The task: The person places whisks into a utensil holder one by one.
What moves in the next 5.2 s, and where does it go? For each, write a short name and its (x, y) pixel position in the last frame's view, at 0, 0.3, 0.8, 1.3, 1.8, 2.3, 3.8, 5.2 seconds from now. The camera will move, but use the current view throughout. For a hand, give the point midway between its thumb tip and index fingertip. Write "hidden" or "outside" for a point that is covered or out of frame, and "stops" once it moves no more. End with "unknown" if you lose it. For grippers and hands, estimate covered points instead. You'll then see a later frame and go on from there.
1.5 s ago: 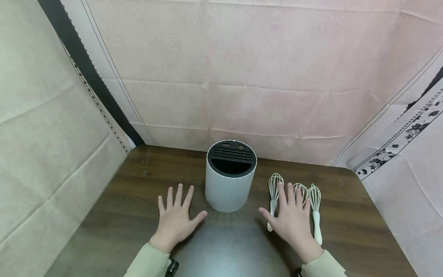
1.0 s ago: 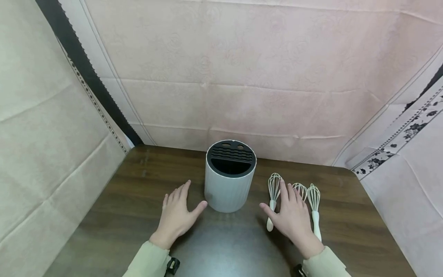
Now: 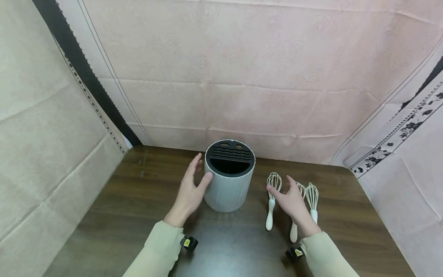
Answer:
white whisk: (271, 200) (271, 200) (271, 200) (269, 199) (269, 199) (268, 192) (301, 151) (245, 158)
left hand: (204, 164) (205, 158) (209, 157) (211, 160) stops
right hand: (278, 180) (275, 181) (277, 184) (275, 187) (275, 188) (274, 181) (313, 147) (256, 150)

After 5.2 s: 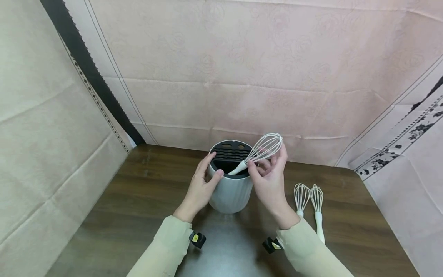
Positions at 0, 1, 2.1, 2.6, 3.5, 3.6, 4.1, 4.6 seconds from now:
white whisk: (251, 159) (251, 161) (241, 166) stops
right hand: (262, 151) (262, 152) (268, 163) (292, 180) (303, 192) (303, 192) (301, 196) (299, 197)

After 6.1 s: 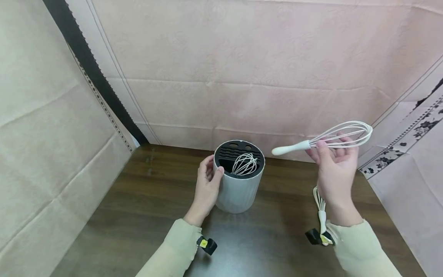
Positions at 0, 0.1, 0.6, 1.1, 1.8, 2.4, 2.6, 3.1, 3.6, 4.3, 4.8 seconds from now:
white whisk: (320, 142) (315, 139) (287, 135) (259, 139) (246, 145) (234, 154) (235, 155) (229, 158) stops
right hand: (328, 137) (322, 135) (296, 130) (267, 131) (252, 136) (243, 142) (243, 142) (239, 144) (267, 149) (319, 188) (321, 198)

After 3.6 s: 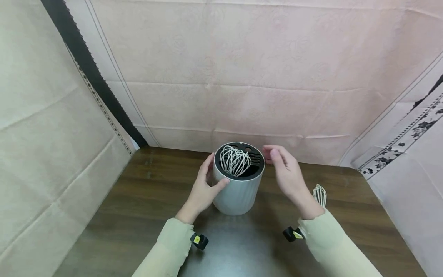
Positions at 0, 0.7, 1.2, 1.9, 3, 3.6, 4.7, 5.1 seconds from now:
white whisk: (322, 208) (321, 214) (320, 213) (314, 197) (309, 168) (312, 155) (283, 158) (277, 160)
right hand: (267, 150) (319, 188) (321, 199) (316, 186) (315, 161) (323, 150) (291, 154) (286, 155)

